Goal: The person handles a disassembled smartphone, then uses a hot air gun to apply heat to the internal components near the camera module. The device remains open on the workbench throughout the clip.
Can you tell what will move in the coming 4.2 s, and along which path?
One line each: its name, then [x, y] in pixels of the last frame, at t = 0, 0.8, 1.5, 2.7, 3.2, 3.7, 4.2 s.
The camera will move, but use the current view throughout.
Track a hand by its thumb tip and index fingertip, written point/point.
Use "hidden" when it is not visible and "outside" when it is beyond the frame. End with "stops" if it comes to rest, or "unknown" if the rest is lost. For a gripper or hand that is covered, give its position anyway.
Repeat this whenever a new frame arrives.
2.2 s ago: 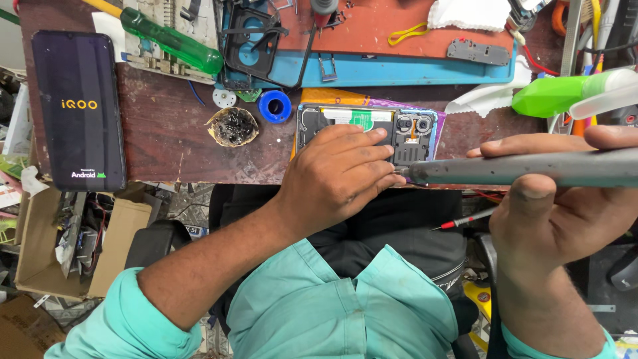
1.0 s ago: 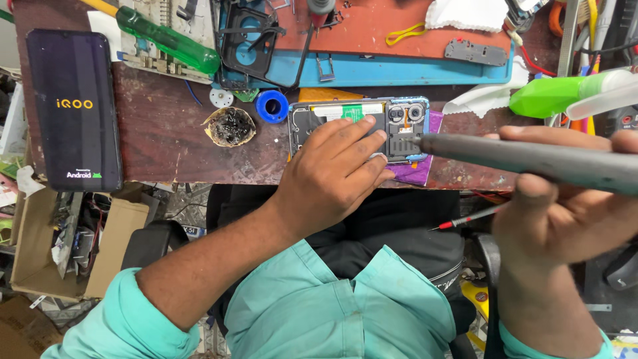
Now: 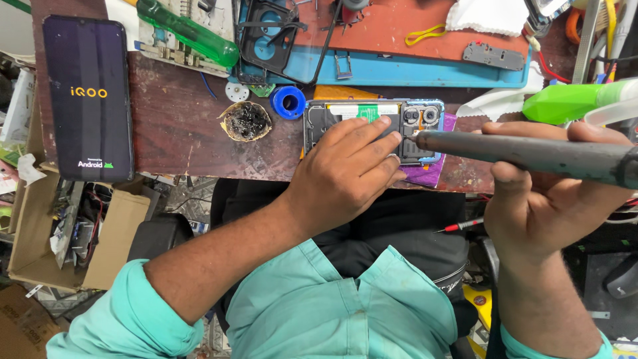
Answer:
grey electric screwdriver: [528, 153] [531, 142] [519, 43] [543, 133] [542, 184] [540, 165] [567, 104]
left hand: [399, 180]/[391, 162] [399, 181]/[391, 161] [401, 179]/[394, 159] [394, 158]/[388, 146] [389, 165]/[388, 155] [399, 167]/[396, 146] [402, 187]/[404, 152]
right hand: [495, 159]/[571, 140] [491, 145]/[550, 118] [490, 41]/[556, 37] [567, 137]/[584, 120] [504, 186]/[570, 161] [515, 165]/[567, 142] [526, 119]/[617, 88]

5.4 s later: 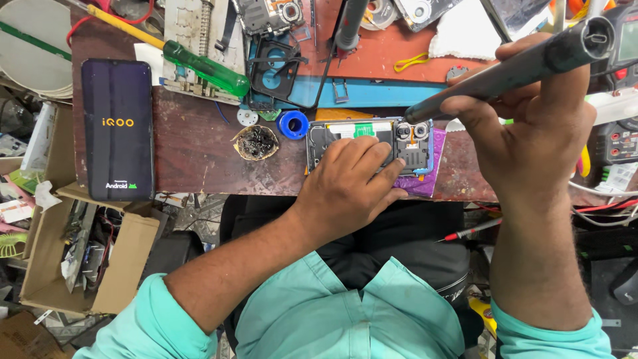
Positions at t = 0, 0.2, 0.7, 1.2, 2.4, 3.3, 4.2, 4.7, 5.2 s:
grey electric screwdriver: [508, 76] [508, 74] [536, 82] [491, 54] [529, 141] [525, 180] [529, 184] stops
left hand: [398, 198]/[399, 164] [398, 199]/[399, 164] [399, 198]/[402, 164] [399, 198]/[402, 164] [387, 172]/[386, 163] [385, 175]/[386, 165] [383, 176]/[387, 163] [388, 173]/[387, 163] [389, 173]/[388, 163]
right hand: [452, 101]/[516, 58] [449, 101]/[513, 58] [523, 85]/[583, 57] [477, 55]/[528, 43] [559, 143]/[559, 133] [532, 190]/[593, 159] [537, 193]/[593, 155] [535, 196]/[590, 156] [535, 198]/[591, 155]

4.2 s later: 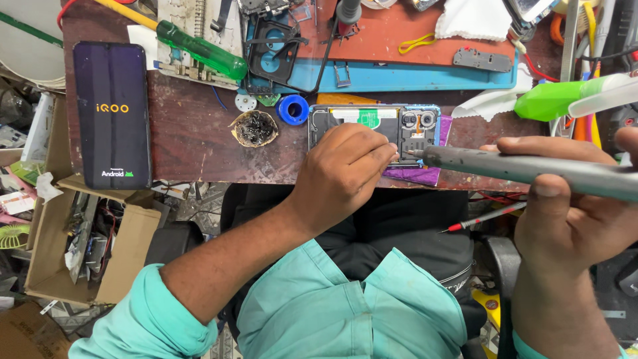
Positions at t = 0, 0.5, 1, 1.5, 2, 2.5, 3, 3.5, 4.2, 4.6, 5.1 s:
grey electric screwdriver: [538, 171] [535, 173] [535, 172] [530, 172] [529, 173] [536, 164] [535, 160] [524, 149] [588, 143] [571, 146] [558, 142]
left hand: [386, 164]/[391, 150] [391, 160]/[391, 150] [393, 160]/[391, 149] [393, 163]/[391, 152] [396, 161]/[391, 152] [393, 163]/[393, 150] [394, 163]/[388, 154] [382, 171]/[376, 164] [385, 174]/[386, 164] [383, 176]/[385, 171] [386, 178]/[385, 170]
right hand: [547, 180]/[608, 140] [544, 183]/[604, 141] [544, 185]/[605, 140] [552, 189]/[571, 150] [555, 188]/[534, 158] [570, 167]/[538, 154] [565, 168]/[578, 137] [556, 153]/[567, 138] [589, 160]/[630, 127] [540, 156]/[633, 127] [515, 156]/[591, 124]

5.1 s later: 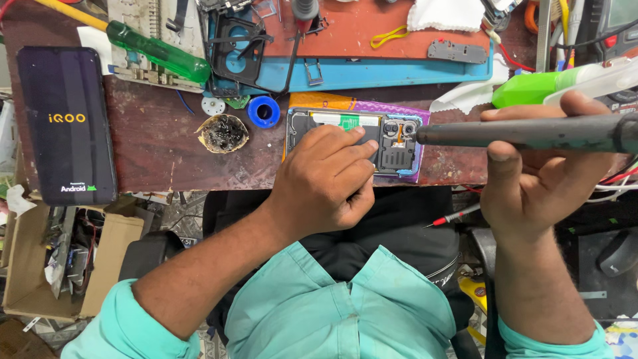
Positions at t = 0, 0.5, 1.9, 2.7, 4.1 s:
grey electric screwdriver: [533, 134] [524, 109] [513, 162] [480, 228] [497, 177]
left hand: [365, 176]/[363, 169] [368, 175]/[368, 163] [374, 165]/[369, 156] [369, 165]/[368, 155] [379, 179]/[376, 146]
right hand: [492, 149]/[565, 114] [473, 126]/[528, 94] [507, 169]/[577, 138] [423, 222]/[493, 196] [451, 178]/[507, 150]

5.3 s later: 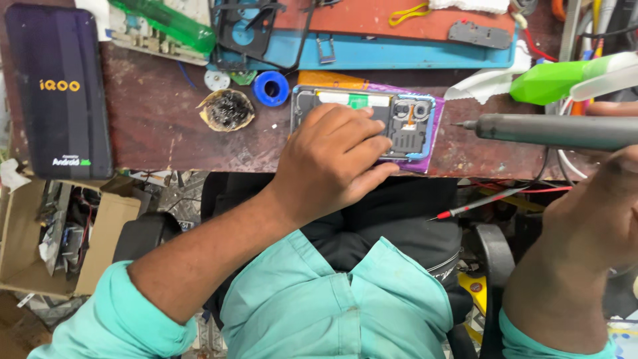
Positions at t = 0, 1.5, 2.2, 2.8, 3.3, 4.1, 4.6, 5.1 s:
grey electric screwdriver: [568, 131] [556, 120] [551, 88] [554, 105] [543, 103] [533, 91] [543, 97] [529, 75]
left hand: [388, 172]/[382, 146] [390, 174]/[379, 156] [389, 173]/[378, 155] [389, 174]/[380, 154] [389, 175]/[380, 155] [390, 173]/[379, 155] [390, 172]/[381, 154] [376, 151]/[381, 140]
right hand: [576, 150]/[610, 135] [537, 131]/[613, 97] [508, 118]/[582, 70] [527, 125]/[599, 77] [509, 124]/[597, 76] [485, 112]/[556, 74] [499, 105]/[575, 62] [556, 84]/[614, 51]

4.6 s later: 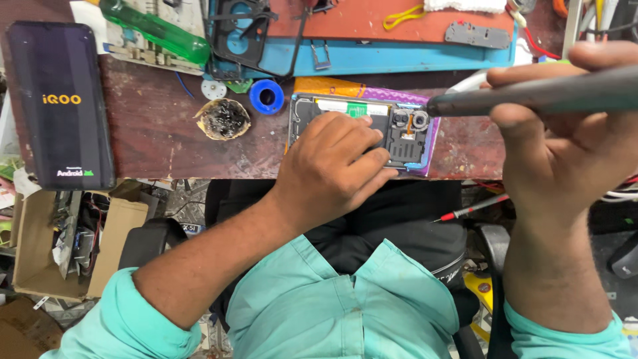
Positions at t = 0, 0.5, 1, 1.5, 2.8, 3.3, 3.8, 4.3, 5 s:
grey electric screwdriver: [543, 96] [529, 74] [501, 10] [537, 114] [557, 121] [559, 158] [554, 157] [541, 157] [530, 156]
left hand: [390, 175]/[380, 157] [376, 154]/[380, 142] [376, 156]/[383, 140] [385, 144]/[373, 117] [386, 158]/[373, 111] [389, 174]/[380, 140] stops
right hand: [498, 105]/[576, 59] [557, 83]/[618, 47] [493, 13]/outside [559, 125]/[596, 100] [565, 140]/[619, 106] [521, 165]/[636, 131] [517, 169]/[621, 132] [501, 165]/[590, 132] [458, 163]/[529, 131]

